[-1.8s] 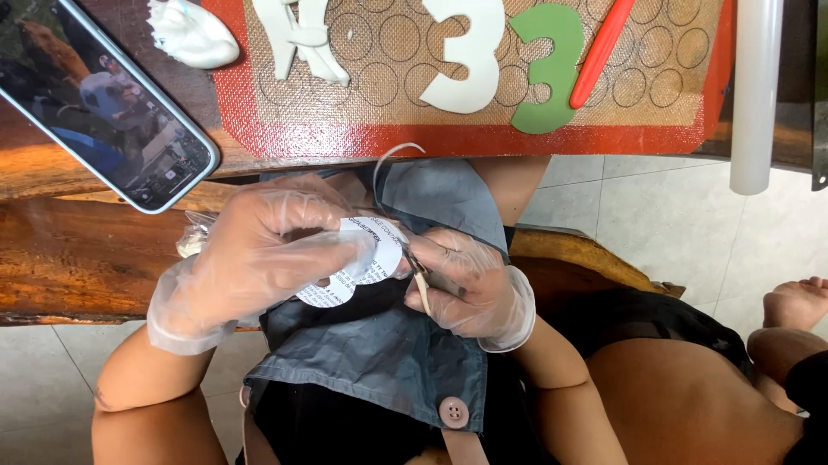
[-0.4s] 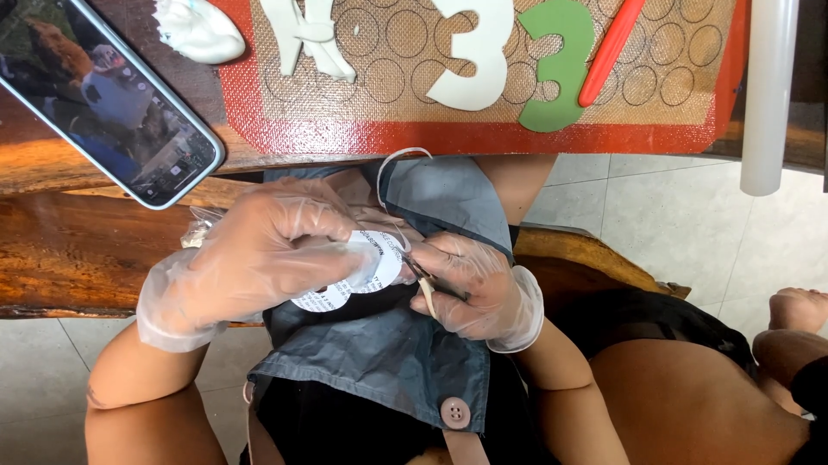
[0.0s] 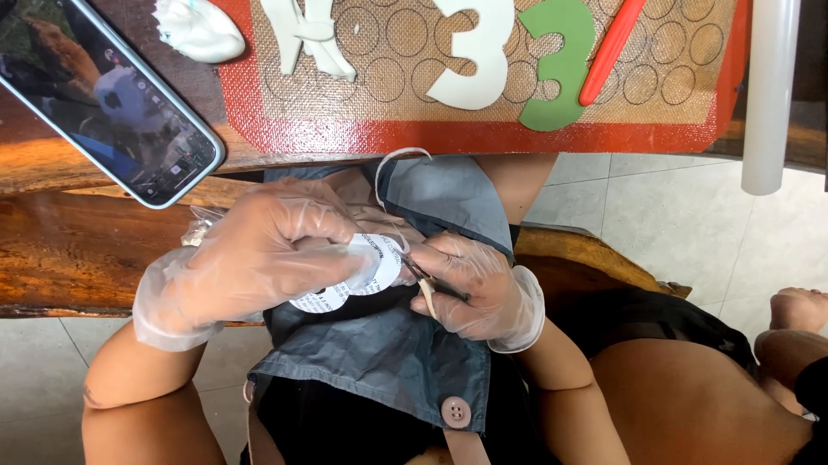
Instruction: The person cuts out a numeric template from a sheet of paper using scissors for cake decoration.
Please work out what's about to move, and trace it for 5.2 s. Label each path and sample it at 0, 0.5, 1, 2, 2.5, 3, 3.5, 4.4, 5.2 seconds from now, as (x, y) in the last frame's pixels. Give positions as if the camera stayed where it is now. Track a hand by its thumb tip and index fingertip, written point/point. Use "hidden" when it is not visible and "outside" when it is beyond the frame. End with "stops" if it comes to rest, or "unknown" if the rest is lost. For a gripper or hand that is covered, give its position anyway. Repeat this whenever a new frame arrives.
printed paper number 3 template: (353, 274) (352, 275) (348, 284) (345, 291) (342, 293) (341, 295) stops
left hand: (357, 269)/(351, 251) (356, 271)/(355, 252) (353, 278)/(355, 259) (347, 284)/(356, 266) (350, 288)/(353, 266) (353, 291)/(360, 267) (356, 291)/(368, 268) stops
right hand: (416, 307)/(411, 253) (416, 304)/(410, 252) (417, 308)/(401, 252) (416, 315)/(401, 255) (418, 314)/(395, 256) stops

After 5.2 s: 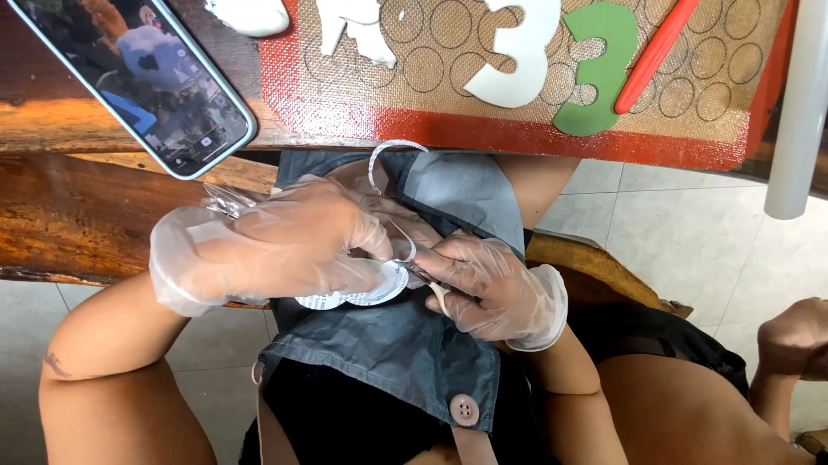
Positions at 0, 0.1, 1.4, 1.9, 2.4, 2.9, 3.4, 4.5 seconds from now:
printed paper number 3 template: (357, 289) (358, 290) (578, 280) (541, 232) (473, 179) (403, 169) (394, 177) (395, 175)
small scissors with cream handles: (432, 283) (433, 283) (611, 283) (555, 260) (477, 269) (443, 265) (433, 267) (433, 267)
left hand: (377, 282)/(388, 266) (379, 282)/(390, 265) (450, 321)/(474, 197) (489, 264)/(477, 244) (434, 232)/(410, 232) (373, 222)/(353, 226) (367, 228)/(350, 229) (365, 224)/(344, 223)
right hand: (431, 304)/(413, 253) (433, 303)/(415, 253) (580, 298)/(607, 260) (523, 273)/(555, 228) (462, 305)/(487, 254) (436, 309)/(430, 240) (426, 312)/(416, 238) (432, 312)/(429, 243)

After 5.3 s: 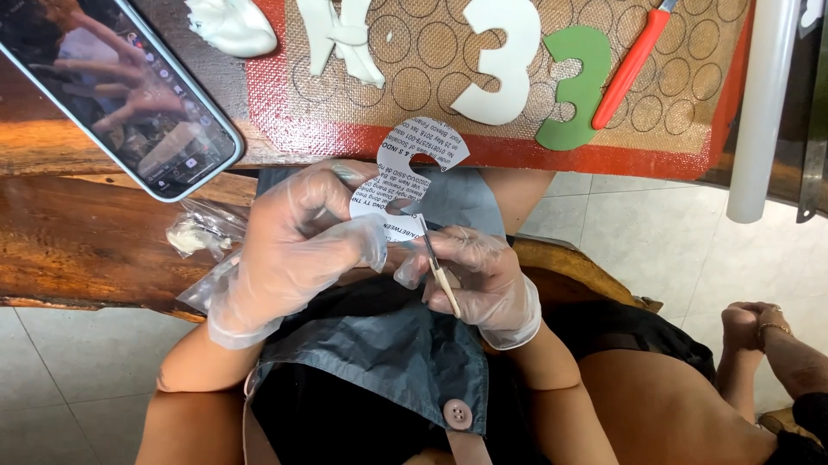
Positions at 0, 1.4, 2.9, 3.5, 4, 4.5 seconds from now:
printed paper number 3 template: (401, 180) (468, 204) (430, 189) (432, 203) (432, 210) (432, 210)
small scissors with cream handles: (435, 265) (475, 245) (428, 269) (428, 274) stops
left hand: (370, 233)/(352, 226) (415, 248)/(405, 231) (367, 216)/(357, 217) (366, 222)/(362, 218) (365, 230)/(360, 222) (369, 232)/(362, 225)
right hand: (433, 308)/(433, 246) (463, 254)/(495, 208) (428, 316)/(409, 249) (434, 318)/(424, 255) (430, 323)/(418, 257) (432, 325)/(417, 259)

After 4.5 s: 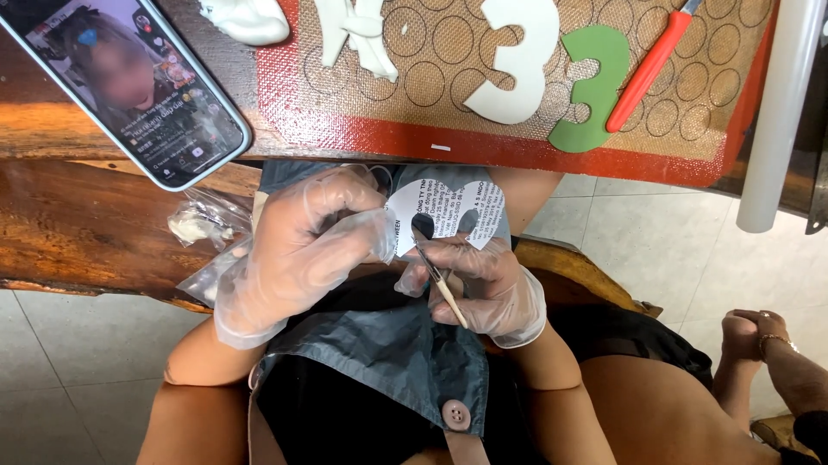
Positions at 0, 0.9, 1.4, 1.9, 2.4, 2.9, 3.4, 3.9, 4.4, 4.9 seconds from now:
right hand: (439, 323)/(427, 256) (433, 324)/(425, 260) (430, 321)/(424, 260) (432, 321)/(426, 259) (431, 317)/(424, 256) (430, 317)/(433, 256) (430, 314)/(430, 248) (427, 315)/(429, 247) stops

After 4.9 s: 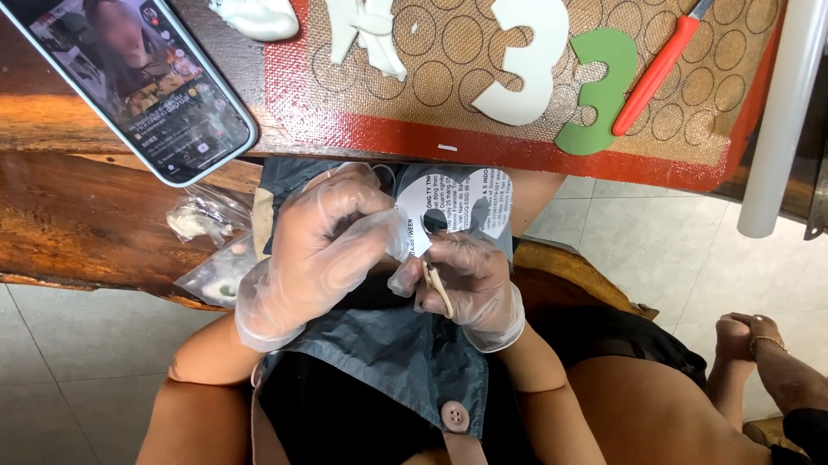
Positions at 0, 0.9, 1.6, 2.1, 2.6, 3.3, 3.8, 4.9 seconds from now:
right hand: (427, 310)/(431, 247) (424, 308)/(424, 248) (421, 310)/(426, 255) (421, 312)/(419, 256) (428, 308)/(418, 251) (431, 302)/(417, 251) (428, 309)/(422, 252) (422, 309)/(417, 258)

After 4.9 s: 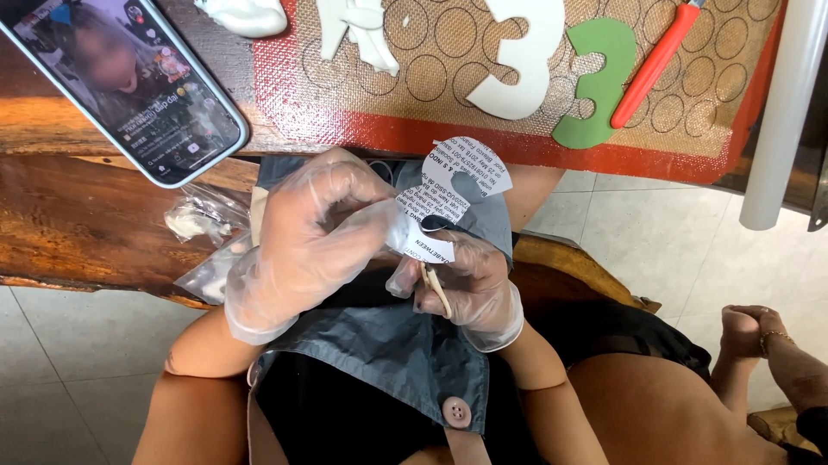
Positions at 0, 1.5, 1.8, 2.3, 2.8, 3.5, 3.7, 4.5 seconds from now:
printed paper number 3 template: (441, 198) (439, 194) (436, 191) (430, 190) (419, 199) stops
left hand: (390, 213)/(383, 205) (394, 223)/(385, 213) (398, 224)/(384, 216) (398, 226)/(383, 220) (385, 208)/(376, 205) (388, 213)/(373, 210) (389, 215)/(371, 216) (387, 218)/(373, 219)
right hand: (420, 308)/(415, 256) (424, 305)/(421, 239) (424, 304)/(423, 241) (429, 308)/(418, 253) (415, 307)/(411, 253) (420, 311)/(413, 261) (424, 306)/(414, 255) (422, 309)/(413, 255)

